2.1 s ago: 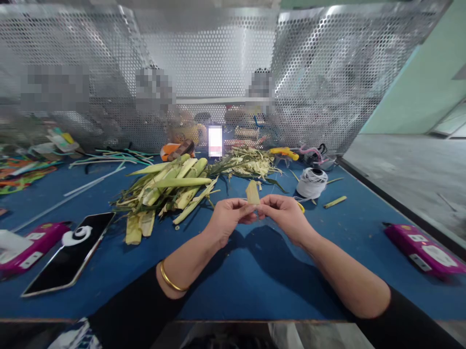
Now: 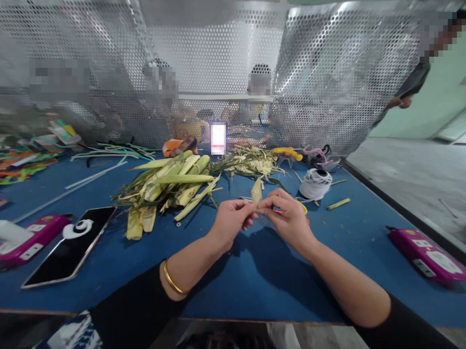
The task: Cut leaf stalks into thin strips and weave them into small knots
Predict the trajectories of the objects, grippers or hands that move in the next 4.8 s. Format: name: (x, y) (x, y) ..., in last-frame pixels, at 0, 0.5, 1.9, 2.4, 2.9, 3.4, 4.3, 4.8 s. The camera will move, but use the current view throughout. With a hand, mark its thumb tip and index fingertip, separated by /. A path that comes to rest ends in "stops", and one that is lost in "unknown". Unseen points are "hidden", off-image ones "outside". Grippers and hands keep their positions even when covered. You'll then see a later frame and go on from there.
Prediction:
right hand: (259, 207)/(260, 213) (259, 207)/(254, 212) (258, 206)/(260, 203) (262, 204)/(263, 208) (260, 206)/(266, 203) (259, 206)/(267, 197) (261, 207)/(253, 210) (262, 204)/(257, 209)

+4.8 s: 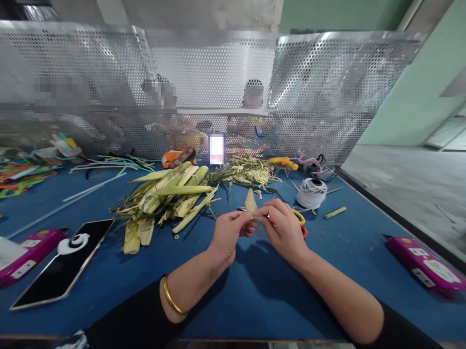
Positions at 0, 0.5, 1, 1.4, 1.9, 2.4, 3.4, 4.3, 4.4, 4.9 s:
small pale green leaf piece: (251, 204) (254, 204) (252, 204) (253, 204) (258, 209) (255, 206) (254, 207) (258, 211) (259, 212) (252, 209)
right hand: (260, 214)/(255, 220) (258, 215)/(260, 218) (258, 216)/(257, 219) (258, 216)/(258, 221) (259, 215)/(263, 216) (259, 215)/(258, 218) (258, 216)/(257, 218) (258, 215)/(265, 215) (258, 215)/(268, 215) (258, 215)/(258, 220)

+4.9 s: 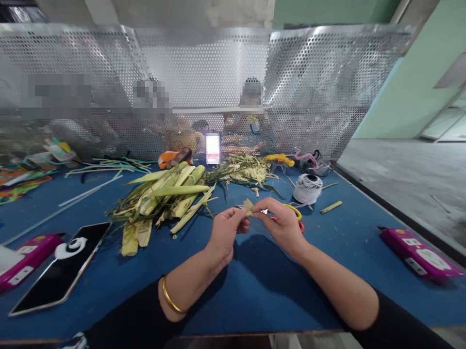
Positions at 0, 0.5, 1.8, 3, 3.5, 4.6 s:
right hand: (254, 212)/(254, 217) (255, 210)/(259, 211) (255, 212)/(260, 207) (256, 215)/(257, 217) (252, 212)/(255, 214) (256, 209)/(258, 213)

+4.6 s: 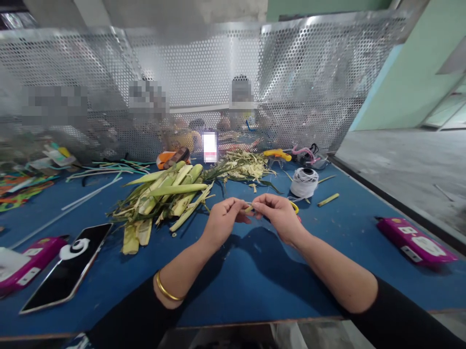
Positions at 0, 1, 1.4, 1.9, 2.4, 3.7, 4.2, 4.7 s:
small pale green leaf piece: (248, 208) (248, 206) (240, 201) (223, 191) (223, 189) (225, 191) (226, 190) (239, 204)
scissors with red and yellow handles: (284, 209) (284, 209) (271, 208) (263, 202) (254, 215) (254, 215) (260, 210) (258, 218)
left hand: (246, 203)/(248, 209) (252, 209)/(250, 213) (242, 201)/(239, 207) (227, 189)/(226, 194) (226, 190)/(227, 194) (230, 190)/(228, 194) (229, 191)/(227, 193) (244, 203)/(242, 207)
right hand: (251, 205)/(253, 208) (248, 206)/(250, 209) (283, 215)/(275, 204) (257, 210)/(253, 196) (245, 221)/(247, 215) (242, 218)/(249, 220) (251, 213)/(256, 204) (257, 220)/(262, 216)

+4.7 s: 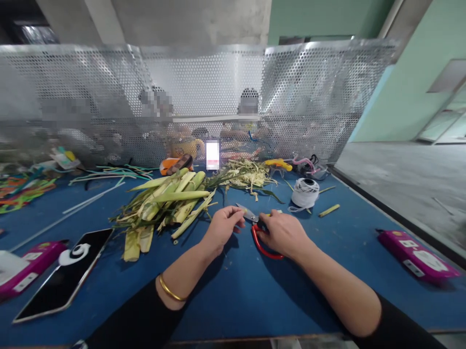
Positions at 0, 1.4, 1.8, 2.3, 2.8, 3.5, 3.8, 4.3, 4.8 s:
small pale green leaf piece: (242, 212) (265, 198) (258, 223) (240, 209) (240, 209) (240, 208) (242, 207) (247, 214) (251, 214)
scissors with red and yellow handles: (261, 227) (270, 230) (270, 230) (268, 235) (312, 250) (292, 236) (290, 251) stops
left hand: (247, 211)/(245, 216) (259, 196)/(260, 201) (261, 212)/(260, 218) (241, 208)/(241, 211) (240, 208)/(239, 211) (241, 207)/(241, 212) (245, 208)/(243, 213) (248, 216)/(248, 220) (252, 213)/(247, 219)
right hand: (260, 229)/(264, 225) (273, 203)/(270, 207) (254, 250)/(251, 248) (285, 248)/(278, 234) (300, 249)/(295, 241) (281, 233)/(286, 234) (280, 232)/(279, 228) (247, 215)/(246, 216) (250, 216)/(250, 214)

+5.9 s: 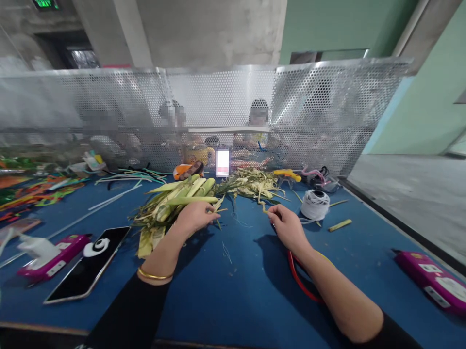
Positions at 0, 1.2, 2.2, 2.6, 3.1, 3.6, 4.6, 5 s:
small pale green leaf piece: (264, 208) (252, 227) (252, 227) (251, 229) (251, 229) (253, 229) (250, 236) (253, 234)
woven knot of thin leaf strips: (218, 212) (250, 218) (249, 223) (252, 226) (251, 227) (253, 227) (251, 232) (252, 237)
left hand: (220, 216)/(217, 217) (252, 221)/(253, 221) (251, 226)/(255, 228) (252, 229)/(256, 233) (250, 230)/(255, 233) (254, 234)/(259, 235) (249, 241)/(253, 246) (253, 230)/(250, 240)
right hand: (270, 213)/(270, 218) (254, 229)/(254, 231) (256, 227)/(252, 232) (256, 229)/(252, 232) (256, 229)/(252, 231) (255, 228)/(256, 231) (253, 231)/(253, 237) (255, 228)/(259, 225)

